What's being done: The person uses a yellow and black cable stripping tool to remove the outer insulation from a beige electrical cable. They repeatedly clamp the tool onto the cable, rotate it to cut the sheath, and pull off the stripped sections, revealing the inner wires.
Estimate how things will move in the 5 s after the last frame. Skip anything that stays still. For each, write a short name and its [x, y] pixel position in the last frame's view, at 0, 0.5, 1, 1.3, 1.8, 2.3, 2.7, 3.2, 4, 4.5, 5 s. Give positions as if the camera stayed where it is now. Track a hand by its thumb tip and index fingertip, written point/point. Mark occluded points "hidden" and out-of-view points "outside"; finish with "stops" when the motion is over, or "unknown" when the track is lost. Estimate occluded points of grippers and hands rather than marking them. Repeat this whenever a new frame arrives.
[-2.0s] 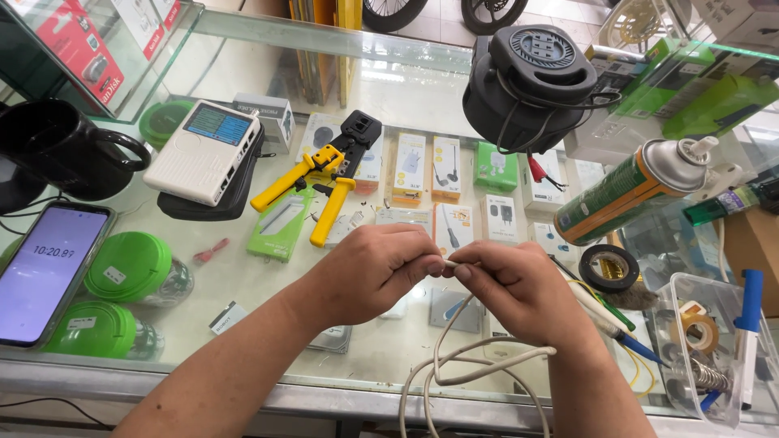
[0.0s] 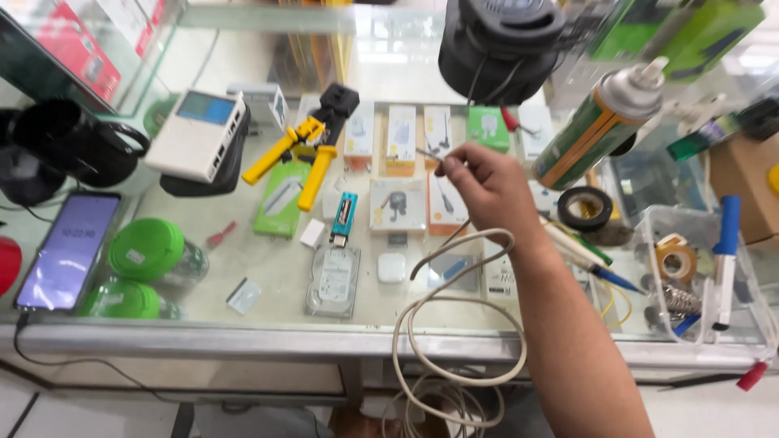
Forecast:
beige network cable: [460, 341] [455, 306] [318, 336] [351, 194] [374, 192] [466, 278] [461, 286] [438, 259] [436, 270] [438, 279] [448, 268]
right hand: [450, 161]/[438, 171] [439, 165]/[429, 177] [476, 142]/[473, 167] [500, 186]/[485, 203] [445, 213]/[447, 190] [547, 139]/[514, 150] [502, 168]/[481, 187] [472, 185]/[447, 188] [447, 201]/[457, 184] [464, 192]/[464, 198] [463, 190]/[450, 225]

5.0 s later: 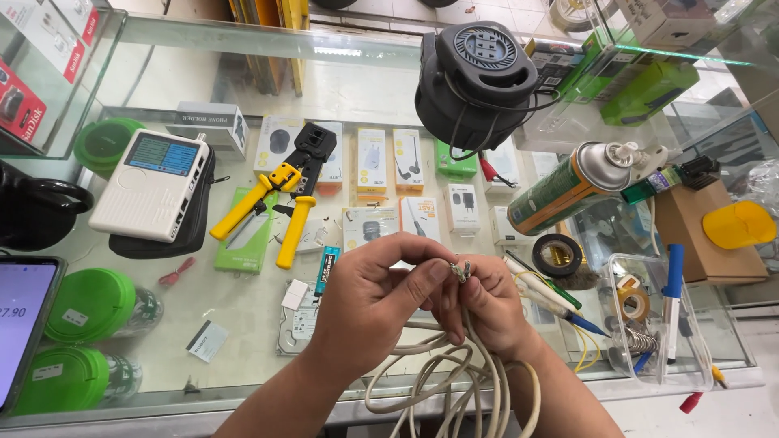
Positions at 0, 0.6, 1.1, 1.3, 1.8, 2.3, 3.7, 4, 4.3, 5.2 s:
beige network cable: [460, 371] [457, 373] [457, 374] [456, 374] [446, 375] [442, 378] [427, 363] [427, 361] [442, 375] [425, 360]
left hand: [445, 267]/[452, 267] [447, 271]/[451, 251] [439, 263]/[444, 262] [438, 265]/[441, 265] [429, 258]/[426, 250] [430, 256]/[430, 245] [260, 196]/[255, 183] [353, 235]/[347, 220] [432, 278]/[424, 233] [451, 245]/[444, 246]
right hand: [468, 282]/[451, 307] [469, 275]/[453, 303] [469, 283]/[448, 307] [470, 286]/[450, 313] [467, 278]/[445, 297] [468, 267]/[429, 294] [450, 251]/[432, 256] [442, 254]/[420, 247] [444, 259]/[423, 249] [463, 262]/[429, 278]

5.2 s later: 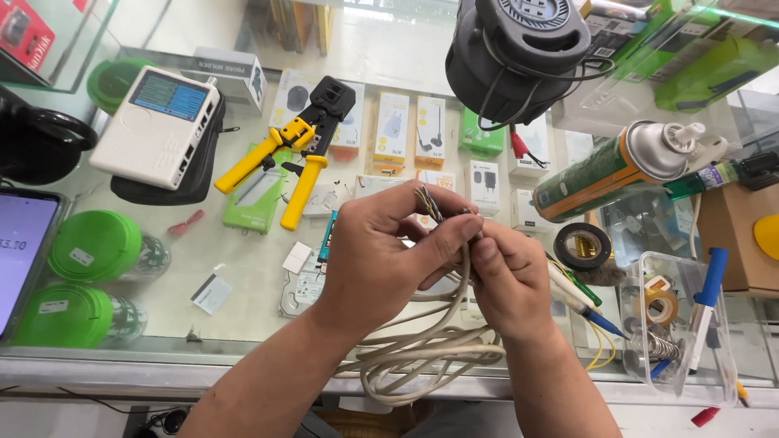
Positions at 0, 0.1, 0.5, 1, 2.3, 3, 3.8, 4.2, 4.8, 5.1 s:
beige network cable: [428, 343] [427, 341] [425, 344] [426, 349] [433, 331] [478, 335] [457, 315] [436, 334] stops
yellow and black crimping and stripping tool: [299, 142] [299, 142] [299, 142] [299, 142] [299, 142] [297, 139] [462, 188] [394, 151] [422, 161] [439, 175]
left hand: [473, 220]/[465, 220] [466, 224]/[460, 229] [459, 229]/[457, 235] [466, 232]/[470, 228] [385, 167]/[414, 149] [311, 189]/[260, 143] [406, 213]/[435, 153] [421, 227]/[441, 183] [418, 245]/[436, 194] [404, 226]/[413, 159]
right hand: [484, 240]/[443, 255] [483, 241]/[445, 266] [485, 241]/[453, 274] [476, 248]/[453, 240] [459, 219]/[452, 214] [530, 210]/[508, 206] [543, 197]/[524, 205] [498, 221]/[484, 218] [492, 220]/[484, 212] [499, 217]/[478, 212]

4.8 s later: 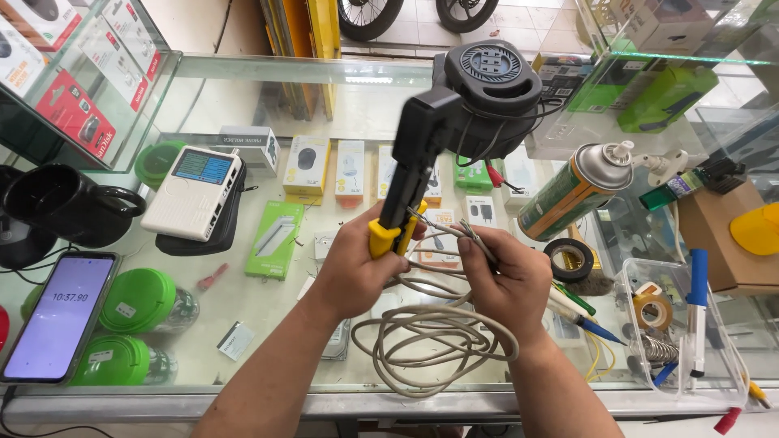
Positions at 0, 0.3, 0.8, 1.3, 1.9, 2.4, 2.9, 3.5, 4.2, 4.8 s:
beige network cable: [432, 331] [434, 336] [433, 340] [435, 337] [461, 340] [462, 342] [460, 341] [463, 350] [426, 346] [422, 351]
yellow and black crimping and stripping tool: [404, 195] [413, 203] [418, 211] [416, 256] [418, 258] [422, 264] [422, 260] [427, 255] [436, 256] [436, 274]
left hand: [408, 263]/[419, 220] [392, 246]/[392, 192] [375, 242]/[368, 179] [375, 228]/[370, 196] [368, 231]/[375, 198] [376, 233]/[381, 204] [373, 230]/[381, 201] [372, 251]/[381, 214] [383, 255]/[384, 218] [385, 247]/[391, 231]
right hand: [463, 234]/[456, 229] [469, 232]/[454, 230] [468, 238]/[459, 241] [455, 210]/[459, 232] [471, 226]/[473, 238] [477, 228]/[480, 238] [475, 237]/[478, 245] [475, 252]/[477, 257] [433, 264]/[441, 267] [446, 284]/[449, 250]

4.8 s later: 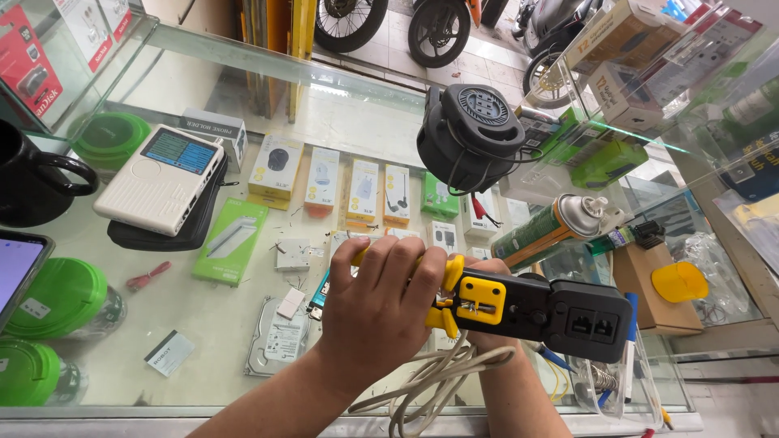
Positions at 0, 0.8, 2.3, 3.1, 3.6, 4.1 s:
beige network cable: [438, 375] [434, 375] [417, 332] [424, 334] [425, 352] [432, 351]
yellow and black crimping and stripping tool: [487, 301] [480, 295] [397, 196] [444, 248] [457, 259] [459, 258]
left hand: [426, 269]/[434, 254] [418, 269]/[430, 255] [371, 239]/[369, 188] [393, 229]/[421, 188] [407, 236]/[438, 203] [407, 242]/[434, 207]
right hand: [465, 309]/[469, 276] [448, 285]/[447, 285] [473, 237]/[461, 234] [499, 253]/[500, 251] [476, 269]/[486, 261] [472, 259]/[476, 253]

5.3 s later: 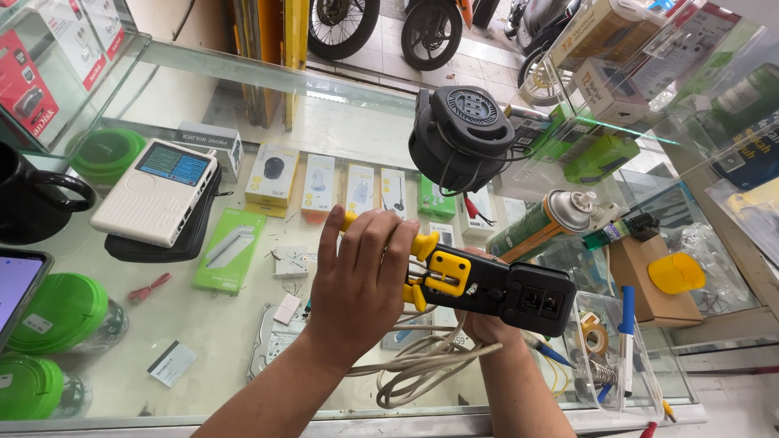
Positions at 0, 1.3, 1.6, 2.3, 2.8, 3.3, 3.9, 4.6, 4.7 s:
beige network cable: [426, 356] [423, 337] [414, 332] [434, 317] [413, 318] [400, 316] [385, 314] stops
yellow and black crimping and stripping tool: [452, 274] [405, 228] [424, 234] [394, 202] [443, 244] [444, 253] [451, 263] [444, 268] [447, 268]
left hand: [409, 249]/[414, 218] [377, 256]/[370, 224] [404, 271]/[386, 232] [373, 262]/[371, 184] [401, 254]/[428, 184] [394, 264]/[427, 190] [394, 272]/[434, 203] [402, 255]/[421, 214] [403, 255]/[425, 216]
right hand: [470, 289]/[472, 269] [473, 239]/[450, 243] [444, 263]/[451, 250] [471, 237]/[458, 269] [443, 244]/[433, 268] [425, 247]/[418, 264] [439, 282]/[435, 288] [444, 301]/[439, 300] [441, 303]/[437, 300]

